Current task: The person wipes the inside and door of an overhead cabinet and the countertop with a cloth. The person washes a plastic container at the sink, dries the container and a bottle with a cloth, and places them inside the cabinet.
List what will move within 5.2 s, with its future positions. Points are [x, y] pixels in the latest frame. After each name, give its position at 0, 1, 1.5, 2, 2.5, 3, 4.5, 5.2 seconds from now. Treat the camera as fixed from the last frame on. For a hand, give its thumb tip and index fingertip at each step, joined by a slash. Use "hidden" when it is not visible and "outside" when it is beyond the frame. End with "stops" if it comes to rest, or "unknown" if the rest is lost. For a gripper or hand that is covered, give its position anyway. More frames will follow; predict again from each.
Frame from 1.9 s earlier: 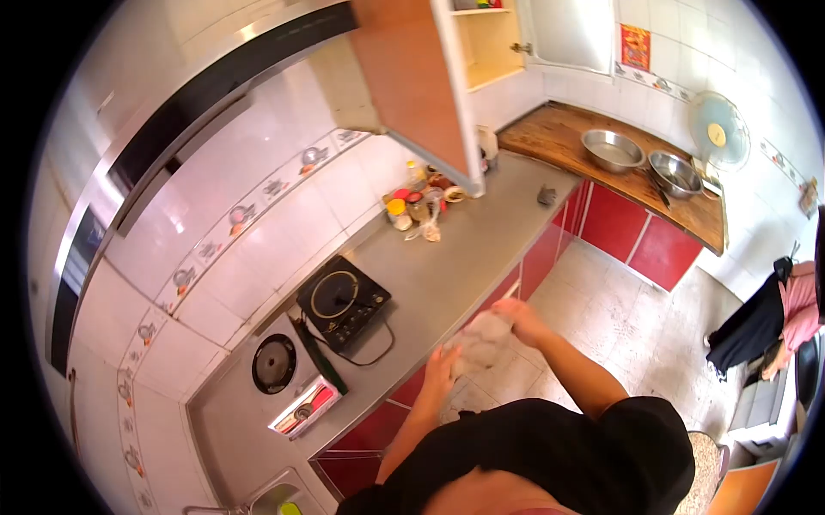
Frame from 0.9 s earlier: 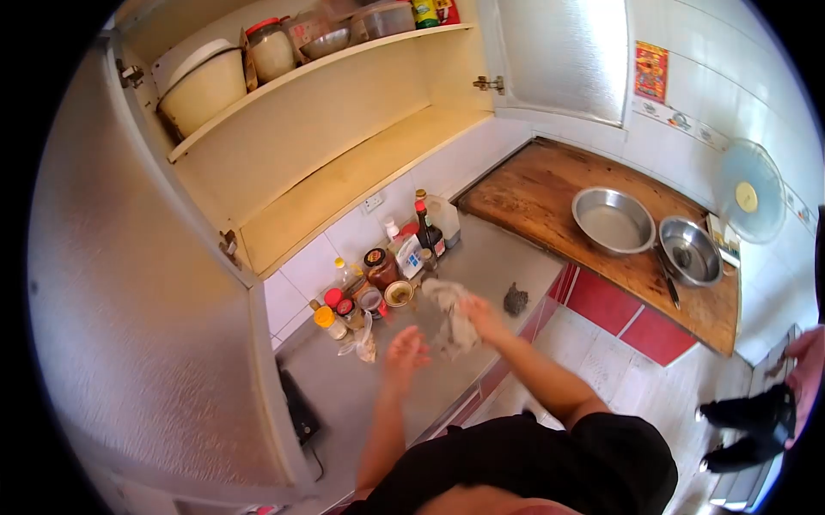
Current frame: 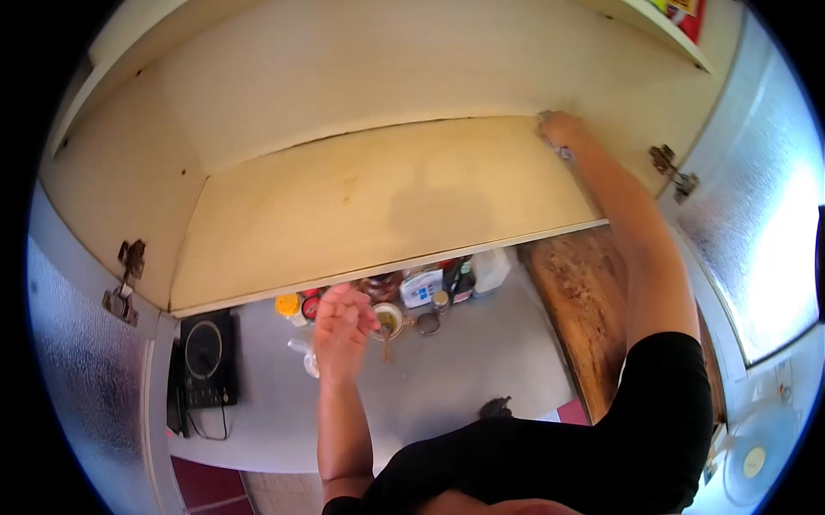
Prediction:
light grey cleaning cloth: [556, 136] [382, 112] [528, 41] [198, 80] [282, 118] [562, 125] [226, 180] [191, 210]
left hand: [348, 307]/[346, 286] [309, 375]/[307, 366] [312, 389]/[310, 383] [284, 417]/[281, 412] [297, 412]/[295, 406] [330, 406]/[329, 401] [268, 453]/[265, 448] [266, 446]/[263, 440]
right hand: [541, 127]/[546, 126] [378, 89]/[368, 89] [515, 22]/[534, 18] [176, 106]/[169, 88] [286, 149]/[277, 151] [551, 107]/[554, 104] [206, 177]/[208, 178] [174, 187]/[171, 199]

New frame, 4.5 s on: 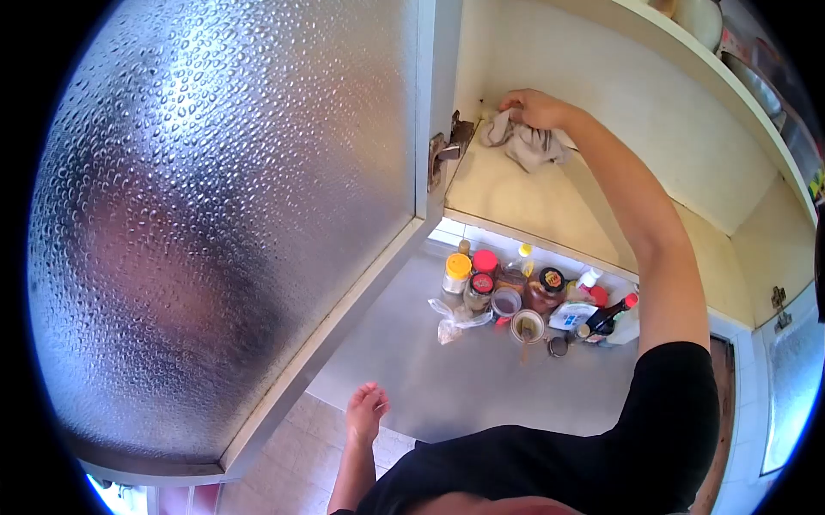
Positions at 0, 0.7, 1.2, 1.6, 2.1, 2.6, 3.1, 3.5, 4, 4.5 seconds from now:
light grey cleaning cloth: [523, 139] [531, 145] [494, 37] [476, 93] [502, 128] [467, 185] [540, 155] [523, 172] [550, 229] [743, 315]
left hand: [376, 393]/[375, 387] [387, 386]/[385, 379] [375, 402]/[373, 396] [394, 392]/[392, 386] [377, 408]/[374, 402] [393, 401]/[393, 395] [382, 414]/[380, 408] [381, 417]/[379, 409] [421, 399]/[420, 392] [478, 395]/[478, 388]
right hand: [508, 123]/[502, 124] [527, 115]/[514, 121] [492, 23]/[498, 13] [493, 112]/[479, 86] [514, 106]/[505, 95] [467, 162]/[459, 151] [529, 130]/[531, 124] [495, 164]/[484, 152] [568, 226]/[536, 229] [743, 300]/[734, 288]

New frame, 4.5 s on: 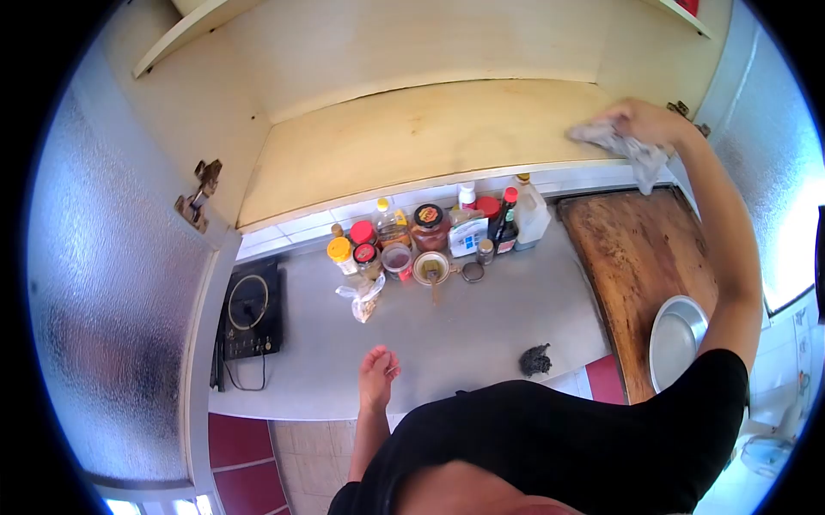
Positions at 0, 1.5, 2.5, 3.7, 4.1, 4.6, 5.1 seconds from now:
light grey cleaning cloth: [627, 148] [621, 134] [627, 49] [706, 76] [693, 100] [677, 104] [671, 69]
left hand: [386, 356]/[384, 350] [415, 335]/[414, 329] [436, 331]/[434, 325] [439, 324]/[439, 318] stops
right hand: [616, 132]/[598, 125] [628, 134]/[617, 117] [604, 50]/[600, 44] [689, 77]/[695, 64] [690, 75]/[691, 68] [688, 116]/[688, 109] [680, 70]/[678, 61]

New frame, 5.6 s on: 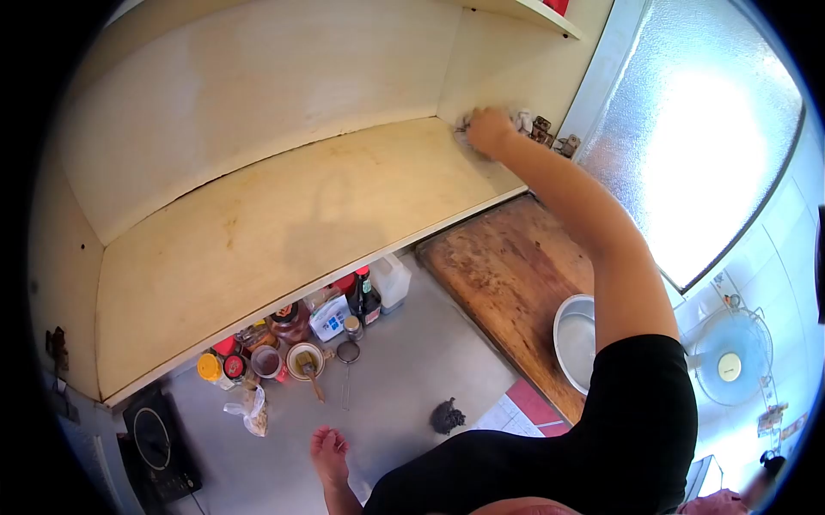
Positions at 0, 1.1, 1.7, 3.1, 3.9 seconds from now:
light grey cleaning cloth: [490, 129] [521, 180] [543, 278] [595, 275] [581, 132]
left hand: [330, 434]/[326, 428] [333, 431]/[330, 427] [367, 423]/[365, 417] [528, 255]/[524, 246] [544, 217]/[546, 187]
right hand: [476, 136]/[478, 128] [523, 163]/[522, 136] [542, 256]/[519, 232] [601, 272]/[602, 242] [574, 145]/[565, 122]

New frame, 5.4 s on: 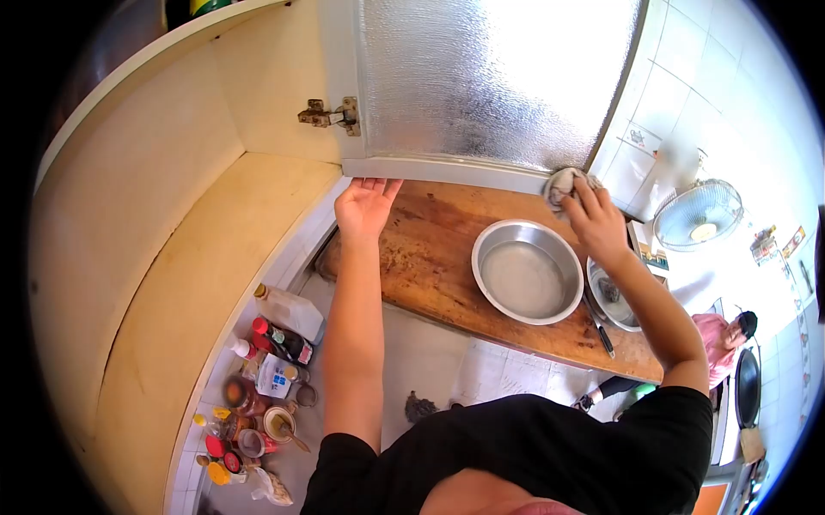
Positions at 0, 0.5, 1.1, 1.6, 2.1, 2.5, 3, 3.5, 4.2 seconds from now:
light grey cleaning cloth: [567, 189] [465, 184] [611, 192] outside hidden hidden hidden hidden hidden
left hand: [367, 188]/[368, 158] [430, 194]/[437, 166] [496, 173]/[504, 160] [494, 175]/[503, 163] [492, 178]/[502, 167] stops
right hand: [575, 216]/[565, 195] [481, 220]/[469, 198] [606, 180]/[623, 146] outside unknown

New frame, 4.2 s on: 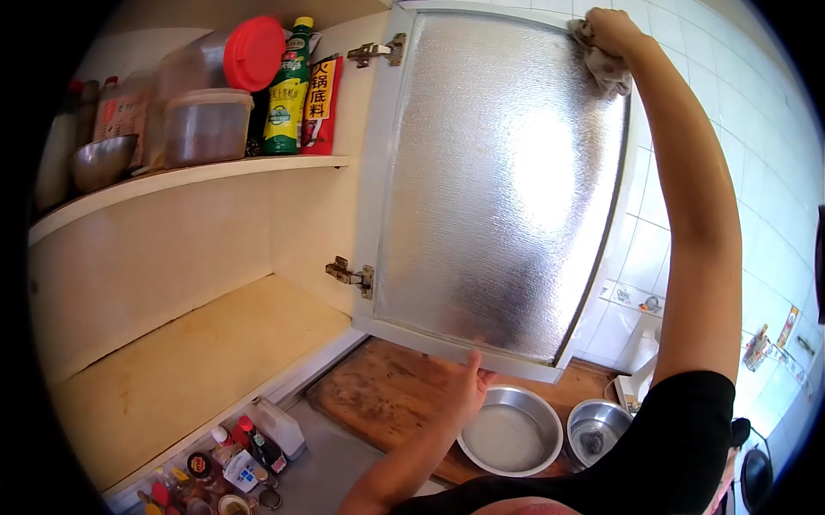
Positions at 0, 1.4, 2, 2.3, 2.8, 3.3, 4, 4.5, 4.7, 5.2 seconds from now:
light grey cleaning cloth: [602, 59] [377, 21] [560, 36] [627, 74] [548, 474] [417, 511] [389, 483] stops
translucent plastic jug with yellow cap: [280, 429] [280, 429] [280, 429] [280, 429] [280, 429] [280, 429] [280, 429] [276, 426] [284, 427] [321, 491]
left hand: [472, 351]/[483, 343] [473, 349]/[483, 336] [473, 349]/[483, 337] [475, 347]/[483, 337] [472, 351]/[482, 345] [408, 511]/[389, 503] outside outside outside outside
right hand: [593, 35]/[603, 24] [384, 38]/[382, 23] [557, 33]/[557, 28] [619, 69]/[622, 72] [534, 475]/[536, 469] [412, 498]/[404, 495] [381, 478]/[381, 469] [268, 417]/[278, 414] [283, 418]/[289, 421] [323, 511]/[332, 499]

